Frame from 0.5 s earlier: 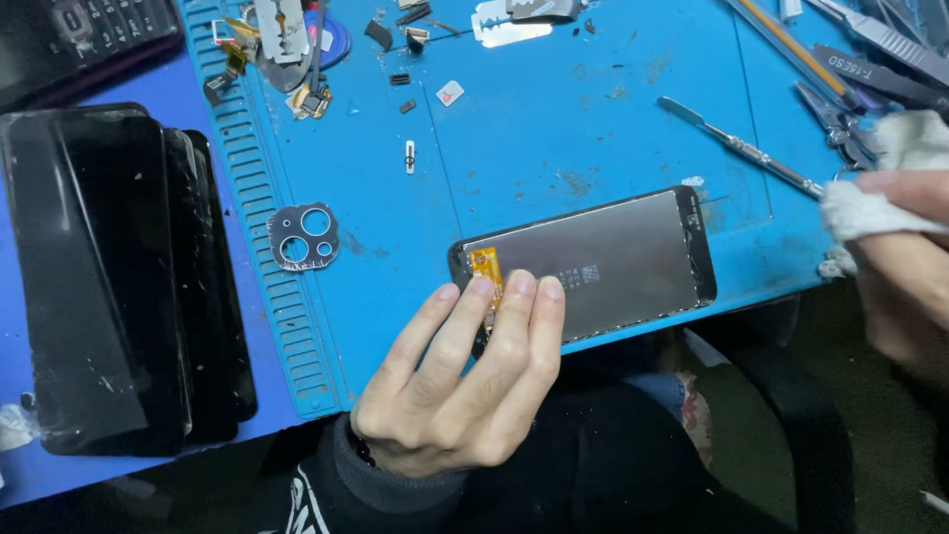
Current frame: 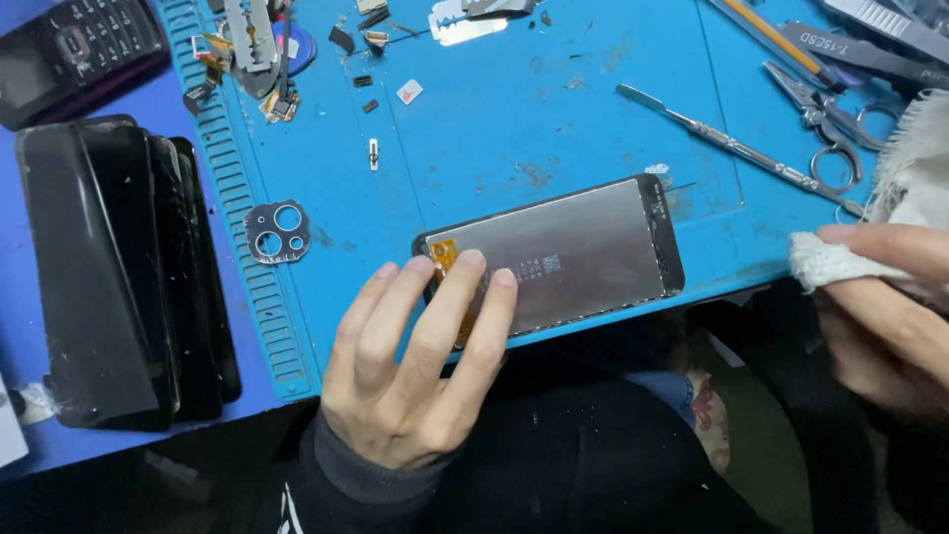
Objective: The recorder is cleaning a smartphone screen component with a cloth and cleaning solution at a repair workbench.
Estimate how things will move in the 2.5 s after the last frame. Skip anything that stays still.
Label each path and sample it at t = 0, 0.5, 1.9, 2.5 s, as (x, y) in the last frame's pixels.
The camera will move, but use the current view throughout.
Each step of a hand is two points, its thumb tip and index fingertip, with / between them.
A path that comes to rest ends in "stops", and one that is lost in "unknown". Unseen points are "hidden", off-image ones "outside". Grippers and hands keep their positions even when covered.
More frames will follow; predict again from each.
white cleaning cloth: (845, 258) (928, 370) (671, 278) (678, 275)
left hand: (477, 309)/(500, 269) (641, 438)/(663, 408) (583, 314)/(591, 330) (603, 334)/(600, 341)
right hand: (849, 318)/(812, 289) (908, 359)/(911, 336) (719, 319)/(662, 285) (723, 313)/(668, 285)

